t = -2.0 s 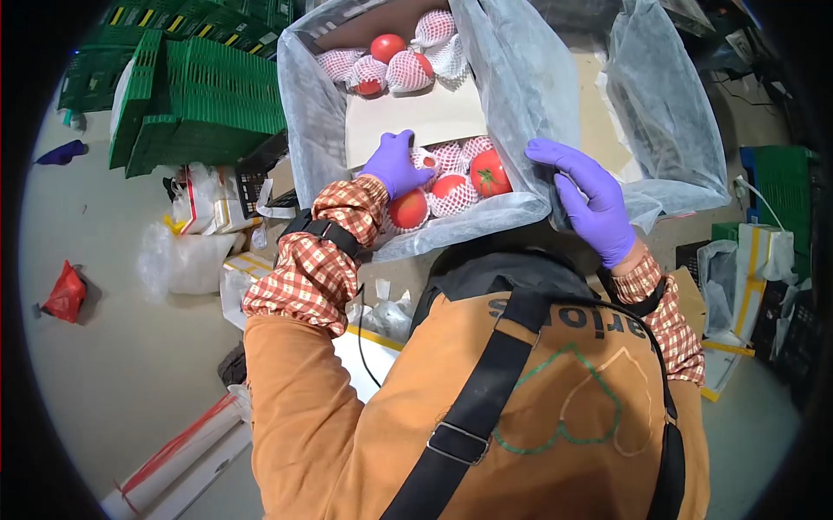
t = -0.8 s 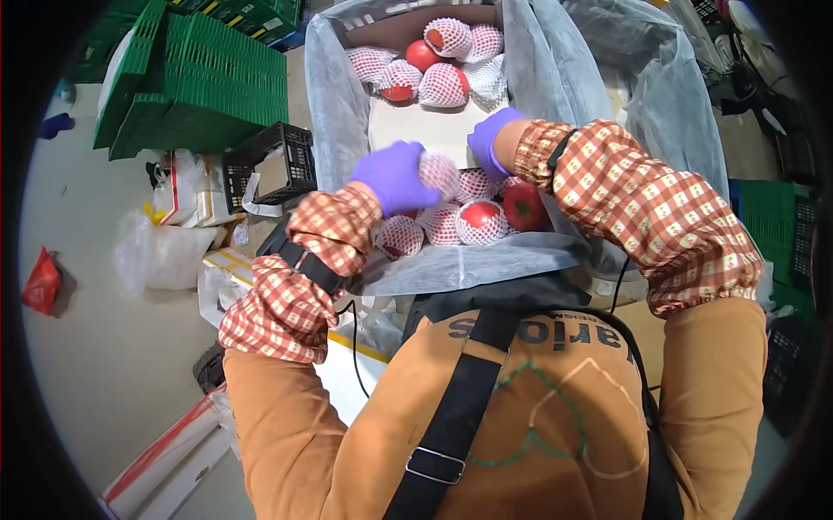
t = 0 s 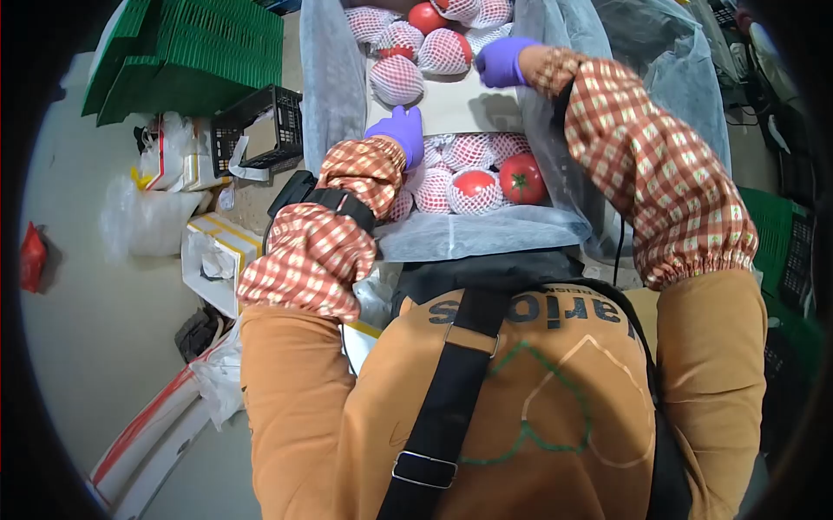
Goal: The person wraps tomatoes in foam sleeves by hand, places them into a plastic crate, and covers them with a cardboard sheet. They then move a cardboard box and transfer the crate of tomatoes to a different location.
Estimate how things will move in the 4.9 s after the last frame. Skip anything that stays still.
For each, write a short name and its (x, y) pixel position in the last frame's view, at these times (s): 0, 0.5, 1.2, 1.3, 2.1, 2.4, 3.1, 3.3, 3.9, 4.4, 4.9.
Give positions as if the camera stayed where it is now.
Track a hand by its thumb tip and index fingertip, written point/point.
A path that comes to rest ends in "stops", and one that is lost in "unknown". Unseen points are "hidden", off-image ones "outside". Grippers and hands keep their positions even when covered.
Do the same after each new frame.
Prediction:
cardboard sheet: (449, 107) (444, 79) (423, 65) (419, 67) (419, 67) (417, 67) (419, 70) (418, 71) (420, 74) (417, 77) (446, 69)
tomato in foam sleeve: (475, 192) (475, 192) (475, 192) (475, 192) (475, 192) (475, 192) (475, 192) (475, 192) (447, 150) hidden hidden
tomato in foam sleeve: (469, 152) (469, 152) (469, 152) (469, 152) (469, 152) (469, 152) (469, 152) (469, 152) (469, 152) (466, 155) (404, 49)
left hand: (414, 151)/(408, 116) (429, 85)/(421, 76) (432, 171)/(415, 144) (426, 161)/(413, 144) (507, 110)/(498, 82) (502, 97)/(492, 79) (488, 170)/(491, 137) (475, 172)/(472, 133) (446, 172)/(428, 120) (457, 145)/(463, 117) (438, 71)/(411, 15)
right hand: (487, 80)/(491, 76) (466, 92)/(465, 84) (463, 42)/(464, 42) (464, 46)/(468, 46) (465, 46)/(455, 41) (462, 45)/(455, 38) (461, 51)/(455, 47) (464, 51)/(456, 48) (468, 59)/(457, 58) (464, 58)/(454, 59) (461, 56)/(451, 57)

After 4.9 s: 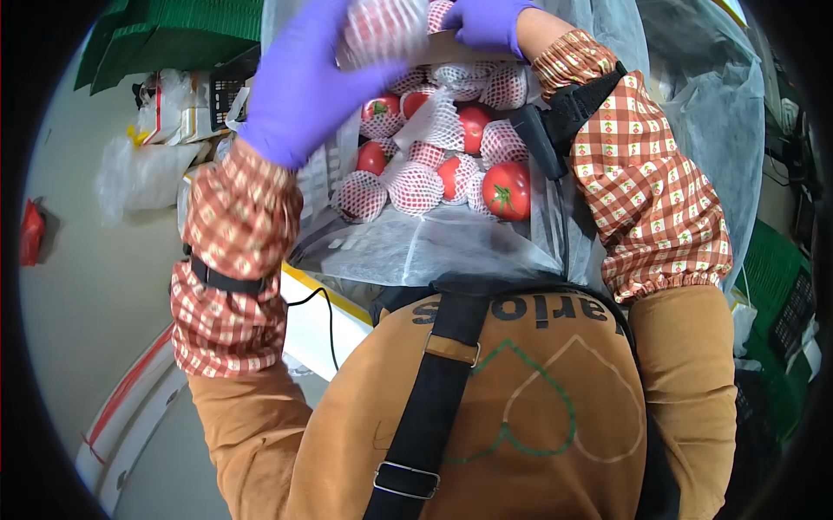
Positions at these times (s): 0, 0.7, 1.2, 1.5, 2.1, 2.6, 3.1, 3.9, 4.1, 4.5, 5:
cardboard sheet: (442, 49) (421, 63) (503, 59) (375, 79) (431, 54) (415, 63) (438, 56) (411, 63) stops
tomato in foam sleeve: (504, 143) (507, 149) (424, 45) hidden hidden hidden hidden hidden hidden hidden hidden
bare red tomato: (506, 190) (506, 190) (506, 190) (506, 190) (451, 120) hidden hidden hidden hidden hidden hidden
tomato in foam sleeve: (415, 187) (415, 187) (415, 187) (415, 187) (415, 187) (420, 191) (392, 87) (429, 15) stops
tomato in foam sleeve: (359, 196) (359, 196) (359, 196) (359, 196) (359, 196) (359, 196) (359, 196) (427, 196) (427, 197) (424, 192) (420, 188)
left hand: (407, 69)/outside (485, 165)/(510, 133) (426, 77)/(414, 9) (459, 88)/(464, 68) (445, 154)/(460, 80) (410, 190)/(428, 164) (385, 126)/(383, 47) (441, 187)/(412, 172) (453, 201)/(425, 177) (431, 216)/(427, 170) (425, 190)/(431, 167)

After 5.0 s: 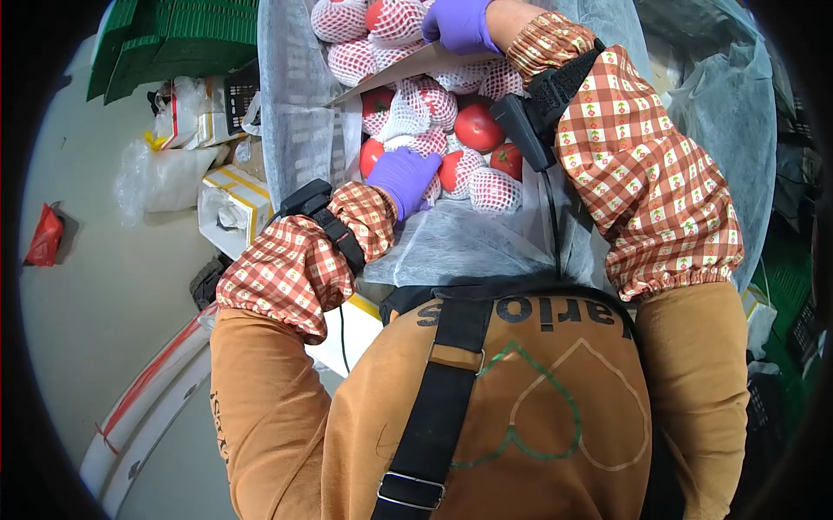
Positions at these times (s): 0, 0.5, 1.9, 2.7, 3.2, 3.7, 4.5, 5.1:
cardboard sheet: (414, 64) (415, 65) (451, 72) (487, 106) (469, 107) stops
empty black crate with liner: (709, 110) (709, 110) (709, 110) (709, 110) (727, 195) (667, 190) (635, 311) (653, 394)
tomato in foam sleeve: (422, 186) (426, 187) (434, 171) hidden hidden hidden hidden hidden
left hand: (427, 187)/(432, 164) (431, 175)/(434, 166) (417, 89)/(416, 87) (450, 187)/(451, 181) (495, 176)/(500, 167) (563, 202)/(577, 136) (527, 275)/(526, 230) (532, 310)/(543, 278)
right hand: (451, 44)/(447, 43) (448, 43)/(441, 43) (479, 74)/(473, 69) (442, 207)/(422, 167) (693, 283)/(733, 265) (601, 311)/(622, 284) (645, 372)/(643, 358) (736, 441)/(740, 425)

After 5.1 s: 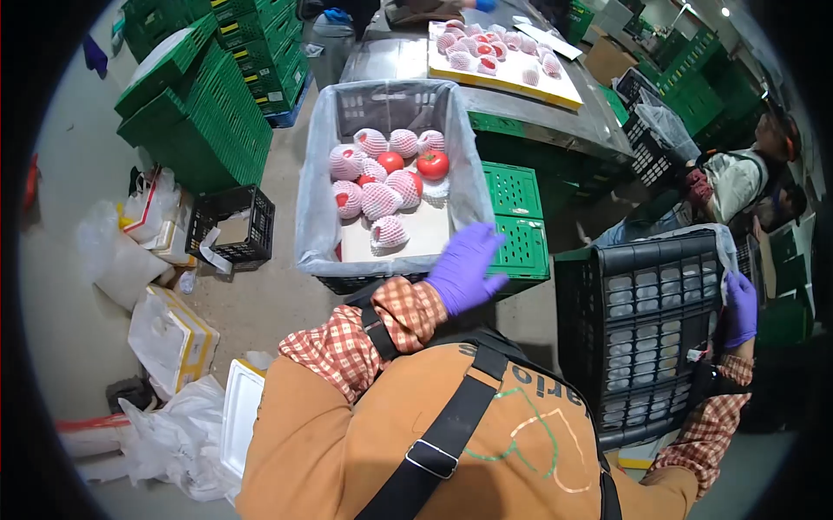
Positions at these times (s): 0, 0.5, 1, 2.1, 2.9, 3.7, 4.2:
empty black crate with liner: (644, 331) (408, 237) (191, 145) (190, 190) (202, 175) (228, 178) (228, 178)
left hand: (504, 278)/(502, 238) (354, 315)/(411, 276) (207, 246)/(202, 226) (191, 247)/(194, 243) (173, 230)/(180, 233) (300, 139)/(315, 149) (384, 149)/(384, 128)

